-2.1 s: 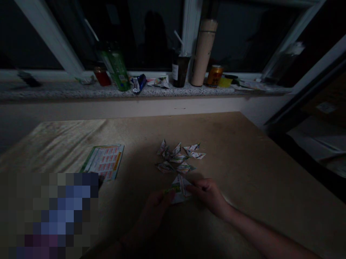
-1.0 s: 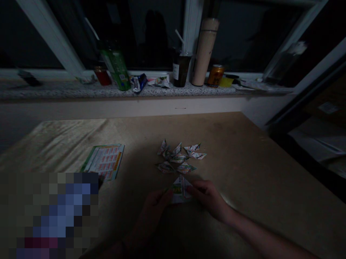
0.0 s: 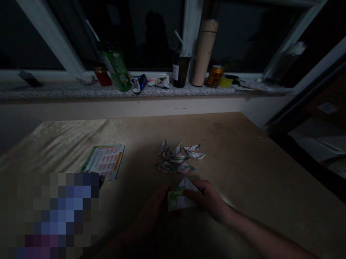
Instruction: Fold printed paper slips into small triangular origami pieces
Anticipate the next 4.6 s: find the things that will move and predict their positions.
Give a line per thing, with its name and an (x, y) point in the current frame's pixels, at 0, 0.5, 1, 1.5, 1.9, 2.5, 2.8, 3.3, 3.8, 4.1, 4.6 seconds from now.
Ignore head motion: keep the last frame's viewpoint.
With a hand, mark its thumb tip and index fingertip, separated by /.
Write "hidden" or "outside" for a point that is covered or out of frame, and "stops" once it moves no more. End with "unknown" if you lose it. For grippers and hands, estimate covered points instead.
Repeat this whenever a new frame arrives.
partly folded printed paper slip: (183, 195) (183, 196) (184, 196) (184, 196) (185, 195) (182, 190) (178, 191) (177, 186) (177, 188) (177, 190) (177, 187)
left hand: (167, 190)/(176, 191) (169, 195)/(177, 190) (177, 201)/(182, 204) (177, 199)/(181, 206) (176, 200)/(178, 201) (169, 195)/(171, 193) (162, 192)/(164, 187) (161, 188)/(167, 188) (174, 203)/(176, 186) (176, 204)/(179, 190) (172, 193)/(177, 190)
right hand: (183, 193)/(183, 199) (182, 195)/(181, 200) (182, 196)/(182, 199) (183, 194)/(182, 197) (182, 195)/(182, 198) (196, 177)/(197, 177) (193, 183)/(193, 186) (191, 193)/(188, 186) (189, 195)/(188, 187) (190, 197)/(188, 190) (187, 193)/(188, 194)

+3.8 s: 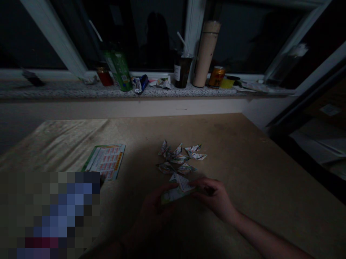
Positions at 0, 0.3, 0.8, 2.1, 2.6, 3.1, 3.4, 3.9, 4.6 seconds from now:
partly folded printed paper slip: (178, 189) (178, 191) (178, 188) (181, 189) (185, 191) (189, 187) (191, 185) (192, 184) (189, 190)
left hand: (175, 204)/(176, 187) (177, 204)/(179, 191) (172, 194)/(177, 191) (179, 195)/(180, 203) (178, 195)/(178, 210) (169, 187)/(176, 200) (170, 204)/(173, 184) (178, 208)/(176, 179) (176, 197)/(182, 202)
right hand: (190, 196)/(189, 188) (190, 198)/(189, 191) (188, 194)/(188, 195) (183, 196)/(186, 202) (182, 198)/(185, 202) (184, 193)/(186, 198) (186, 188)/(188, 195) (186, 188)/(189, 196) (182, 197)/(183, 201)

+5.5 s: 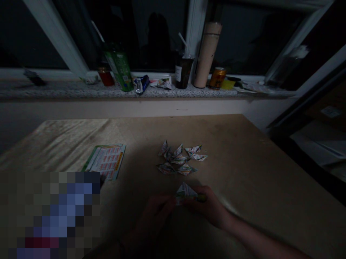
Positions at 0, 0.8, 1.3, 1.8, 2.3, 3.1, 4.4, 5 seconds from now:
partly folded printed paper slip: (187, 194) (186, 195) (185, 194) (185, 194) (185, 190) (183, 187) (174, 186) (175, 187)
left hand: (174, 198)/(172, 215) (172, 203)/(174, 203) (172, 200)/(175, 198) (173, 205)/(176, 199) (171, 202)/(172, 197) (173, 193)/(177, 207) (175, 189)/(180, 199) (176, 191)/(182, 199)
right hand: (183, 202)/(187, 209) (183, 205)/(186, 211) (183, 202)/(187, 210) (185, 201)/(189, 207) (186, 194)/(192, 203) (189, 189)/(196, 201) (193, 190)/(193, 187) (189, 191)/(186, 195)

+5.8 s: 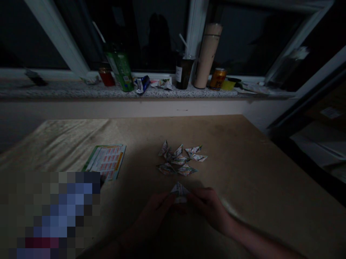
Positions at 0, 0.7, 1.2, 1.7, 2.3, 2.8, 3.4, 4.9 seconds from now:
partly folded printed paper slip: (180, 192) (182, 187) (183, 186) (186, 187) (185, 186) (184, 186) (186, 188) (183, 193)
left hand: (175, 194)/(183, 208) (172, 189)/(173, 177) (171, 189)/(173, 190) (177, 195)/(177, 192) (177, 193)/(179, 206) (175, 192)/(176, 182) (177, 196)/(178, 193) (184, 205)/(185, 188)
right hand: (187, 195)/(199, 210) (192, 188)/(199, 203) (193, 185)/(199, 200) (196, 180)/(202, 196) (196, 181)/(202, 196) (194, 183)/(203, 197) (197, 186)/(203, 198) (187, 203)/(186, 184)

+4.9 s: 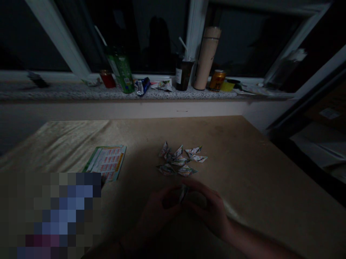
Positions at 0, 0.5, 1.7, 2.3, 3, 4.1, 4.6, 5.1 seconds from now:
partly folded printed paper slip: (183, 194) (179, 190) (175, 190) (178, 191) (178, 194) (177, 192) (176, 191) (180, 193)
left hand: (184, 205)/(185, 188) (180, 196)/(184, 192) (179, 200)/(179, 189) (181, 204)/(180, 187) (183, 203)/(181, 209) (184, 199)/(181, 206) (181, 197)/(179, 205) (174, 192)/(177, 211)
right hand: (187, 203)/(186, 185) (189, 201)/(183, 190) (186, 210)/(178, 201) (189, 196)/(185, 179) (185, 194)/(185, 203) (178, 187)/(179, 198) (174, 189)/(176, 197) (175, 189)/(173, 198)

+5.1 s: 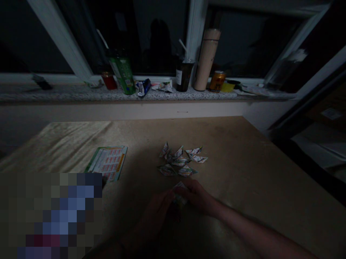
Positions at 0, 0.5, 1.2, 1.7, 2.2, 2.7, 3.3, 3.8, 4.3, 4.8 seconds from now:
partly folded printed paper slip: (180, 194) (181, 197) (180, 196) (178, 189) (176, 189) (176, 185) (177, 186) (176, 186) (176, 190) (179, 192)
left hand: (174, 192)/(178, 212) (177, 193)/(177, 210) (174, 190)/(175, 206) (181, 200)/(179, 216) (180, 198)/(178, 213) (174, 191)/(174, 209) (169, 186)/(170, 205) (171, 185)/(175, 194) (172, 189)/(176, 196) (174, 191)/(177, 200)
right hand: (176, 189)/(173, 198) (177, 185)/(181, 192) (178, 184)/(181, 194) (182, 181)/(183, 193) (180, 184)/(181, 200) (180, 185)/(184, 200) (174, 199)/(175, 210) (174, 197)/(178, 210) (181, 207)/(179, 196) (181, 207)/(175, 191)

